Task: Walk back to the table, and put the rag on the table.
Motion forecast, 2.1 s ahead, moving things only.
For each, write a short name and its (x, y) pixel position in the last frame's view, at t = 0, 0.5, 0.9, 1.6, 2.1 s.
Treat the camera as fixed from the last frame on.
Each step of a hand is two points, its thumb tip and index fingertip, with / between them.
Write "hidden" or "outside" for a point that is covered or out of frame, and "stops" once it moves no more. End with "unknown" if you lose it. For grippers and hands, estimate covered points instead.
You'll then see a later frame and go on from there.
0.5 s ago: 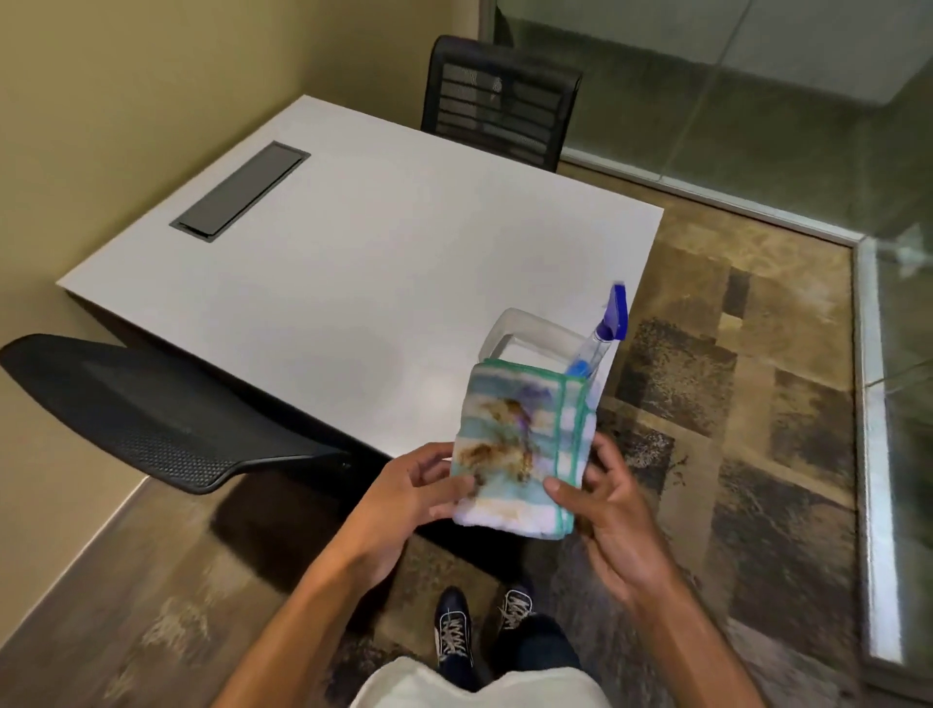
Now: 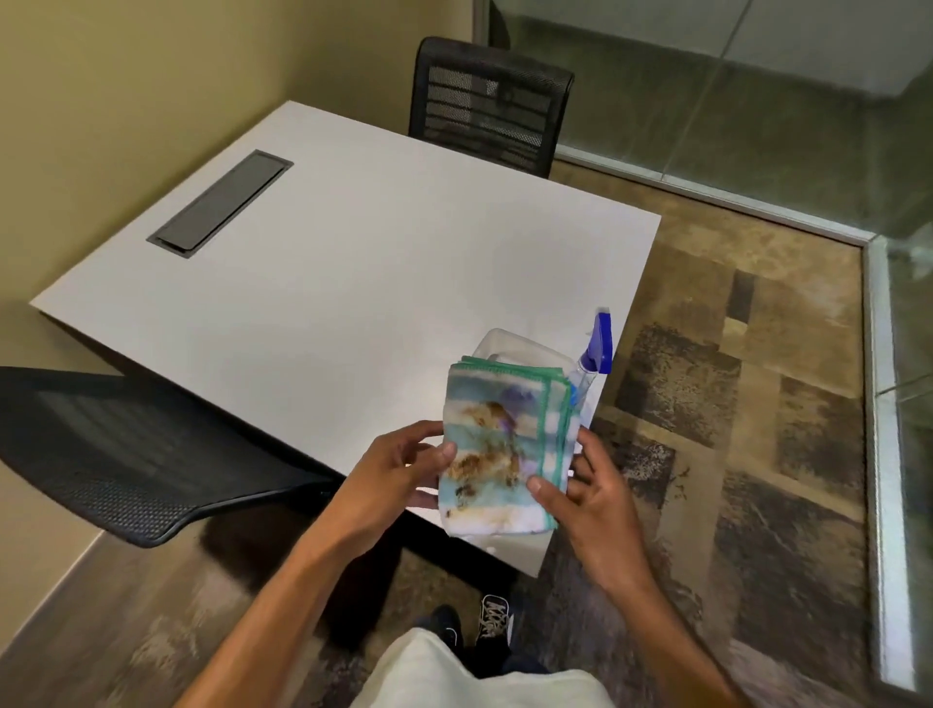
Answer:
stained green-and-white striped rag: (503, 448) (499, 354) (506, 350) (503, 363) (502, 366)
left hand: (453, 443)/(466, 430) (466, 352)/(464, 344) (485, 346)/(478, 340) (483, 350)/(480, 347) (468, 361)/(485, 349)
right hand: (530, 481)/(552, 427) (519, 384)/(537, 360) (513, 394)/(537, 363) (521, 390)/(539, 369) (520, 384)/(538, 373)

